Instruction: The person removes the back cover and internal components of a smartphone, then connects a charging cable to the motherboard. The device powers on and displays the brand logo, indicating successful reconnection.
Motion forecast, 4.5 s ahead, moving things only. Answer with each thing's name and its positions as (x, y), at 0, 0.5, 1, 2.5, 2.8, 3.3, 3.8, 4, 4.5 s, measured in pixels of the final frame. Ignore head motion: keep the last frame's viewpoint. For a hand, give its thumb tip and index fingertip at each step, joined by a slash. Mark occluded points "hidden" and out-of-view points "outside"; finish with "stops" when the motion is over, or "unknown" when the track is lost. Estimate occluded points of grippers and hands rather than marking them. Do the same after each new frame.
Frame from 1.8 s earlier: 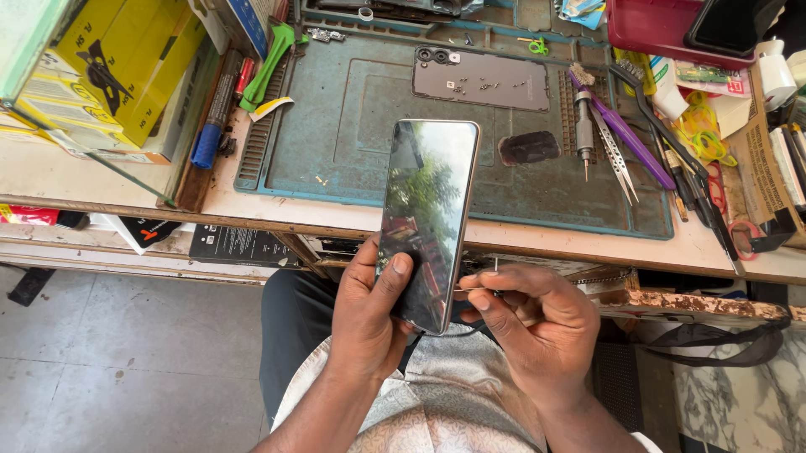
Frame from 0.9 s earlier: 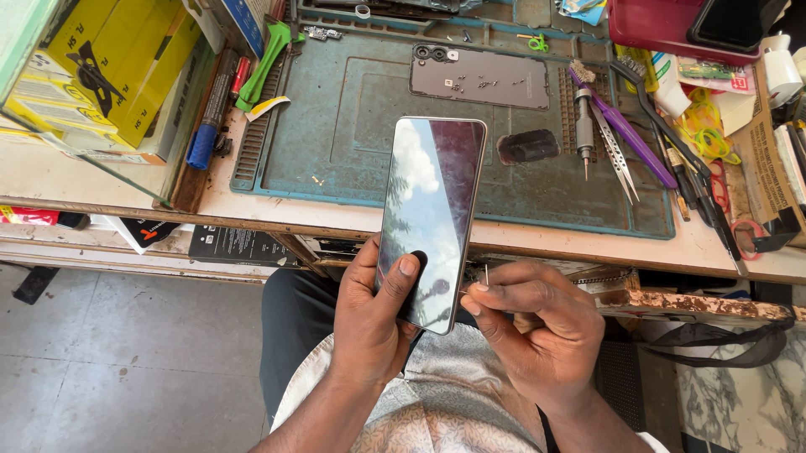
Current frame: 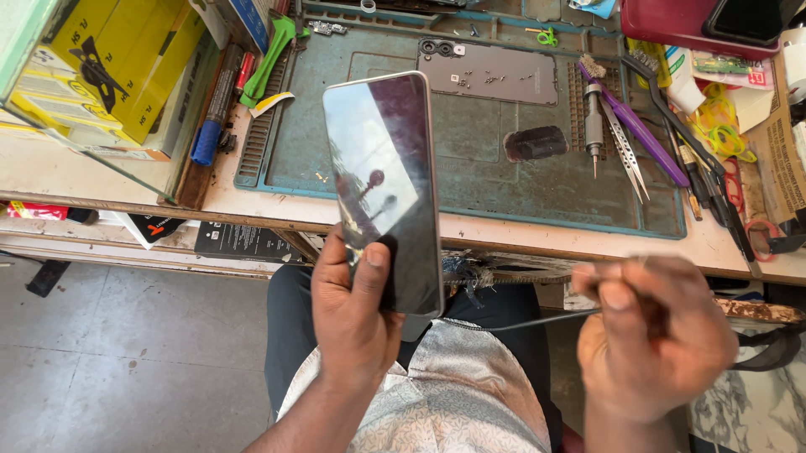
smartphone with black screen and silver frame: (384, 195) (418, 209) (421, 209) (419, 204) (419, 204) (389, 188) (413, 206) (421, 199) (392, 129)
thin metal SIM ejector pin: (602, 272) (542, 273) (503, 278) (469, 263) (470, 264) hidden hidden hidden hidden
left hand: (376, 244)/(379, 219) (398, 247)/(408, 228) (403, 244)/(412, 226) (406, 242)/(411, 223) (408, 242)/(411, 228) (372, 240)/(377, 213) (369, 257)/(375, 226) (382, 244)/(391, 224) (361, 170)/(370, 153)
right hand: (604, 284)/(624, 267) (532, 293)/(527, 272) (500, 292)/(491, 273) (476, 264)/(476, 256) (477, 265)/(477, 259) (450, 359)/(444, 348) (587, 338)/(574, 319) (573, 309)/(567, 289) (617, 346)/(606, 315)

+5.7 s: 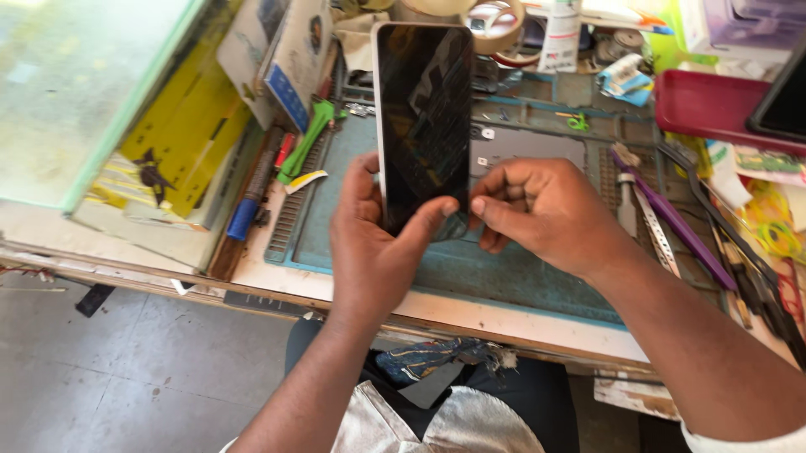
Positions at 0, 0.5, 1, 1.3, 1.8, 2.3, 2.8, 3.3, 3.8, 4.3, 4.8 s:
smartphone with black screen and silver frame: (424, 130) (438, 137) (445, 141) (424, 139) (419, 141) (416, 142) (416, 143) (407, 141) (403, 139) (411, 147) (430, 149)
small SIM card tray: hidden hidden hidden hidden hidden (466, 209) (470, 208) (473, 205) (538, 138) (537, 144) (533, 134)
left hand: (449, 201)/(410, 158) (451, 209)/(416, 168) (452, 209)/(417, 168) (439, 201)/(405, 165) (435, 200)/(400, 164) (433, 200)/(397, 162) (434, 199)/(396, 164) (427, 195)/(391, 163) (428, 194)/(390, 163) (430, 202)/(396, 169) (450, 215)/(415, 177)
right hand: (477, 206)/(472, 211) (483, 223)/(485, 217) (479, 224)/(486, 220) (483, 199)/(477, 191) (481, 206)/(471, 197) (477, 207)/(468, 197) (481, 206)/(468, 199) (486, 202)/(465, 196) (557, 137)/(558, 121) (553, 136)/(559, 127) (465, 251)/(471, 209)

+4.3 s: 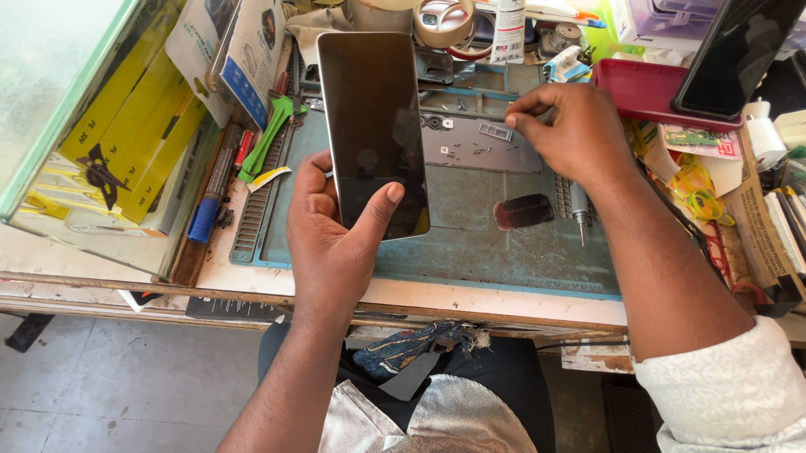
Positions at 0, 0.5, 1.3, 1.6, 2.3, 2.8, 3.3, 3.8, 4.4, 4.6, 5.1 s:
smartphone with black screen and silver frame: (374, 136) (392, 136) (413, 196) (404, 199) (420, 197) (428, 193) stops
thin dark pry card: (523, 211) hidden hidden (510, 207) (542, 131) (534, 160) (534, 167) (528, 175) (519, 179) (522, 182) (524, 186)
left hand: (396, 189)/(360, 158) (416, 200)/(380, 165) (393, 186)/(365, 173) (382, 188)/(351, 172) (396, 199)/(370, 187) (411, 201)/(407, 183) (416, 199)/(411, 185) (417, 200)/(409, 193) (419, 204)/(405, 203) (420, 204)/(406, 200) (417, 206)/(406, 194)
right hand: (510, 122)/(516, 113) (433, 235)/(437, 195) (481, 227)/(465, 186) (518, 234)/(504, 195) (519, 150)/(519, 133) (514, 178)/(504, 159) (521, 180)/(510, 160) (513, 188)/(502, 165) (503, 190)/(494, 170) (507, 197)/(499, 175) (510, 203)/(502, 179)

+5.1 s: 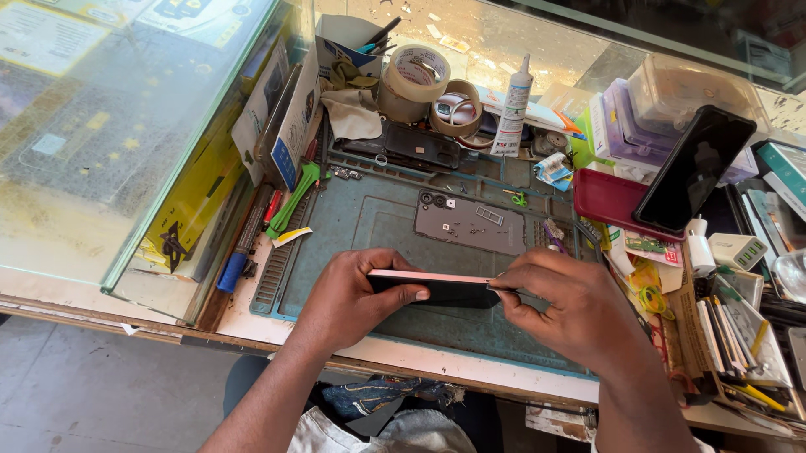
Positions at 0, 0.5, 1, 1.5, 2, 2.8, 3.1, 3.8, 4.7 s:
smartphone with black screen and silver frame: (436, 288) (435, 291) (418, 289) (399, 288) (422, 290) (453, 258) (452, 260) (475, 256) (483, 283)
thin dark pry card: (514, 289) (492, 298) (410, 296) (385, 297) (483, 281) (537, 257) (523, 252) (574, 275) (541, 312)
left hand: (426, 297)/(416, 282) (426, 298)/(410, 289) (415, 297)/(407, 284) (404, 298)/(404, 284) (433, 294)/(423, 257) (489, 243)/(459, 231) (492, 247)/(461, 232) (453, 268)/(441, 243) (474, 303)/(473, 268)
right hand: (503, 306)/(498, 286) (481, 304)/(479, 285) (414, 312)/(404, 284) (393, 306)/(379, 283) (453, 274)/(459, 257) (500, 230)/(507, 223) (499, 236)/(500, 214) (538, 260)/(541, 244) (518, 297)/(524, 290)

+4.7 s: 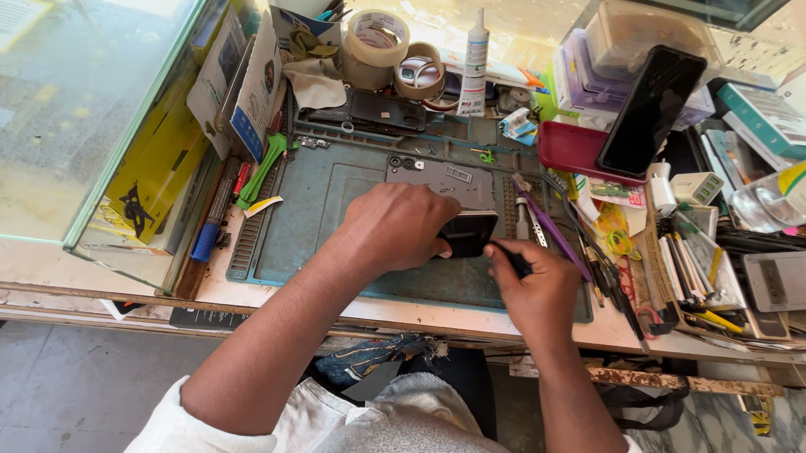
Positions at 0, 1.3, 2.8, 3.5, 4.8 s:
smartphone with black screen and silver frame: (453, 234) (435, 239) (408, 238) (391, 242) (403, 213)
thin dark pry card: (513, 259) (502, 234) (410, 249) (398, 244) (476, 196)
left hand: (446, 254)/(443, 221) (429, 261)/(431, 218) (407, 247)/(412, 225) (398, 250)/(395, 234) (420, 200)/(408, 163)
right hand: (490, 247)/(495, 240) (497, 238)/(484, 218) (424, 253)/(393, 229) (409, 255)/(382, 229) (442, 182)/(452, 163)

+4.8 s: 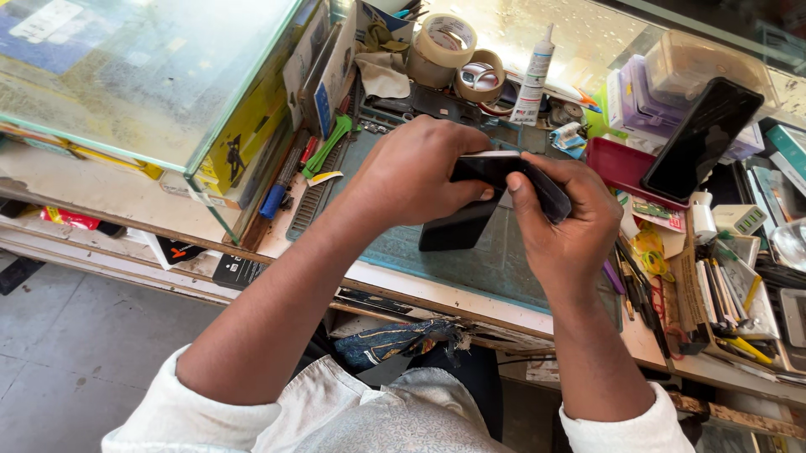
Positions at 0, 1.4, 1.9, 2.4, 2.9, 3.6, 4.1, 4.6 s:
smartphone with black screen and silver frame: (469, 201) (474, 209) (469, 213) (465, 211) (468, 209) (471, 206) (448, 193) (442, 188)
thin dark pry card: (547, 193) (549, 202) (504, 210) (505, 202) (482, 228) (598, 160) (625, 198) (620, 229)
left hand: (488, 191)/(481, 154) (508, 205)/(498, 184) (495, 208)/(498, 180) (495, 207)/(497, 176) (495, 223)/(489, 195) (501, 198)/(492, 178) (469, 177)/(467, 168) (461, 171)/(458, 163)
right hand: (515, 175)/(527, 159) (535, 187)/(533, 173) (510, 203)/(487, 170) (500, 201)/(487, 174) (491, 222)/(470, 190) (565, 168)/(591, 134) (619, 202)/(626, 190) (600, 240)/(592, 201)

